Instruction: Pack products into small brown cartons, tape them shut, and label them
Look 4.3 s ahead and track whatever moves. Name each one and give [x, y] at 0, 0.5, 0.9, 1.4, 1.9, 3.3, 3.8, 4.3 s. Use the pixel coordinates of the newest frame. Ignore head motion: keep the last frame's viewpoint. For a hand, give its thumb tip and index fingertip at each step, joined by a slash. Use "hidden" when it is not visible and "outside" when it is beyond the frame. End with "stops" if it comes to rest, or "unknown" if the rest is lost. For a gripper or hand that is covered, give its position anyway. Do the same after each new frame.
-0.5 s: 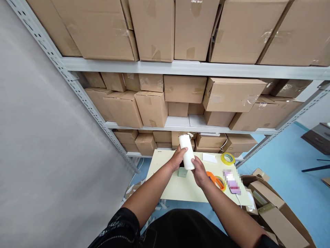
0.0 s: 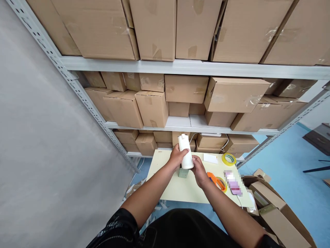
left hand: [189, 149]/[185, 146] [188, 145]/[185, 147] [186, 147]/[186, 145] [190, 160]/[188, 146] [181, 167]/[179, 158] [181, 166]/[183, 157] [183, 171]/[185, 163] [185, 180]/[181, 166]
right hand: [192, 158]/[190, 157] [188, 157]/[190, 155] [196, 153]/[193, 155] [189, 152]/[192, 144] [187, 155]/[191, 144] [187, 167]/[185, 163] [188, 171]/[187, 165] [187, 173]/[188, 166]

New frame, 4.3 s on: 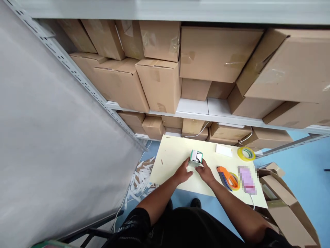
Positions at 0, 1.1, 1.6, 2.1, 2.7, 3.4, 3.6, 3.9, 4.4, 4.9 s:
small green product box: [195, 161] [170, 137] stops
left hand: [193, 172]/[190, 157] [165, 150]/[163, 145] [171, 176]/[168, 176] [168, 212]/[165, 211] outside unknown
right hand: [196, 166]/[198, 158] [178, 150]/[179, 145] [199, 172]/[197, 171] [193, 183]/[192, 181] outside outside outside unknown

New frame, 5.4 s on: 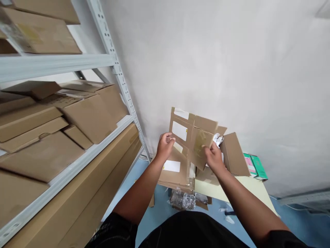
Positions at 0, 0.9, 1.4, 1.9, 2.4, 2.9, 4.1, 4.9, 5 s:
small brown carton with white labels: [192, 139] outside outside outside outside outside outside outside outside
left hand: [174, 138]/[172, 134] outside outside unknown
right hand: [204, 145]/[202, 141] outside outside unknown

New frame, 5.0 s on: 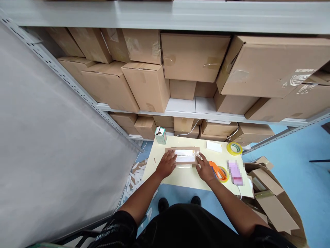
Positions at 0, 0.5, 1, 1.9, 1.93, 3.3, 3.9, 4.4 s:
small brown carton with white labels: [184, 157] [186, 162] [188, 163] [171, 173] stops
orange and blue tape dispenser: [219, 172] [219, 172] [217, 170] [186, 159] [186, 159] [188, 161] [187, 159] [185, 158]
left hand: [175, 163]/[177, 156] [175, 164]/[175, 156] [176, 166]/[175, 157] [176, 149]/[177, 154] [177, 149]/[177, 154] [181, 153]/[179, 156] [179, 153]/[180, 155] [174, 153]/[173, 156]
right hand: [197, 164]/[195, 157] [197, 168]/[196, 162] [214, 175]/[216, 175] [191, 162]/[191, 162] [191, 162]/[191, 162] [188, 163]/[191, 166] [188, 161]/[192, 162] [184, 161]/[190, 161]

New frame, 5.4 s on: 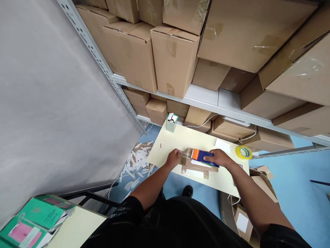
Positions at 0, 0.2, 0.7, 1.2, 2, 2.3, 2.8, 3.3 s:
small brown carton with white labels: [196, 167] [197, 166] [207, 165] [213, 165] [233, 156] [233, 155] [227, 155] [226, 158]
orange and blue tape dispenser: [202, 157] [202, 158] [203, 156] [206, 157] [236, 166] [228, 165] [222, 159] [219, 160]
left hand: [180, 151]/[180, 155] [183, 153]/[184, 154] [189, 166]/[191, 148] [190, 166]/[192, 148] [189, 165]/[192, 147] [189, 165]/[192, 147] [189, 164]/[191, 147] [189, 157]/[185, 145]
right hand: [203, 159]/[209, 160] [202, 159]/[208, 160] [202, 158]/[207, 159] [207, 159]/[210, 160] [236, 167]/[239, 168] [225, 163]/[229, 165] [222, 159]/[224, 164] [220, 164]/[219, 162]

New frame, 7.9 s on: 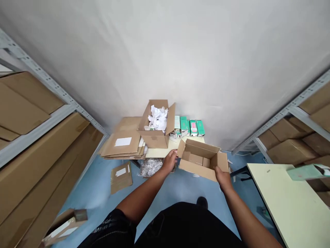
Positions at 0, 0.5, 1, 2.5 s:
small brown carton with white labels: [201, 160] [189, 148] [188, 144] [185, 147]
bunch of crumpled white paper: hidden hidden [160, 126] [177, 148]
left hand: [176, 150]/[179, 150] [164, 126]/[161, 122] [167, 128]/[166, 125] unknown
right hand: [215, 166]/[216, 165] [201, 148]/[201, 150] [199, 142]/[198, 144] [196, 149]/[197, 150]

